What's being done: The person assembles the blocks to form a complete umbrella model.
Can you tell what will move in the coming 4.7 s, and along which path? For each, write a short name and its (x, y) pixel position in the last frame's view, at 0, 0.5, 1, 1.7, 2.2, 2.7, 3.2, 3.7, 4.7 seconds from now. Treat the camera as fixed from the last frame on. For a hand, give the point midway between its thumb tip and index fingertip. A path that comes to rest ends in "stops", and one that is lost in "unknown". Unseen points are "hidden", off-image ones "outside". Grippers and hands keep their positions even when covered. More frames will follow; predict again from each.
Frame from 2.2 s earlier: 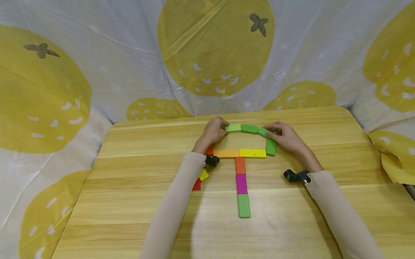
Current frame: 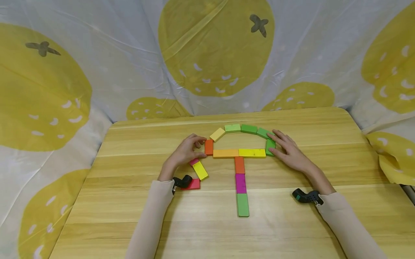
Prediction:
yellow rectangular block: (200, 170) (200, 170) (200, 170) (200, 170) (200, 175) (201, 176) (215, 188) (227, 216) (231, 219)
left hand: (202, 148) (202, 148) (202, 148) (196, 170) (194, 177) (198, 178) (212, 192) (224, 220) (224, 221)

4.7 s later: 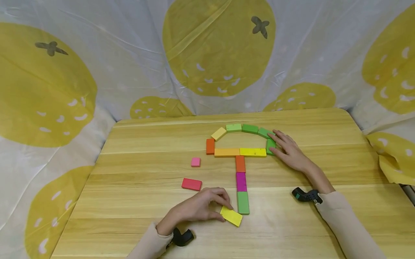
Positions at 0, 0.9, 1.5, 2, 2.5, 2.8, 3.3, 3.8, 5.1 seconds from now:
red rectangular block: (191, 184) (191, 184) (191, 184) (192, 185) (206, 196) (213, 202) (216, 201) stops
left hand: (224, 218) (225, 219) (206, 192) (186, 187) (199, 196) (206, 201) (209, 199) (208, 194) (190, 167)

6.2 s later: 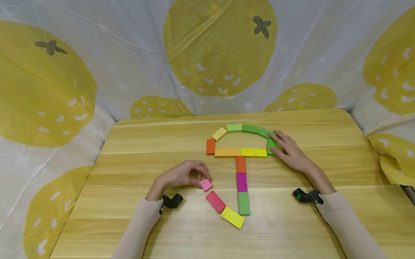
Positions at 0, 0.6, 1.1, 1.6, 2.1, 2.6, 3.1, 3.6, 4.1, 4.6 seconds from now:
left hand: (202, 186) (204, 185) (223, 212) (227, 219) (227, 221) (228, 223) (214, 206) (211, 206) (210, 199) (206, 190)

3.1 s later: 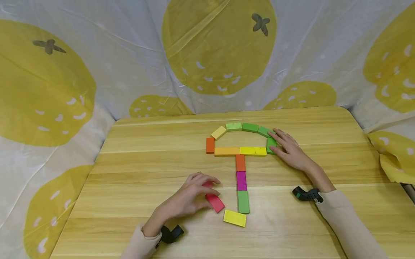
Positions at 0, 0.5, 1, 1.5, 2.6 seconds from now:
left hand: (213, 204) (210, 205) (209, 198) (205, 188) (204, 192)

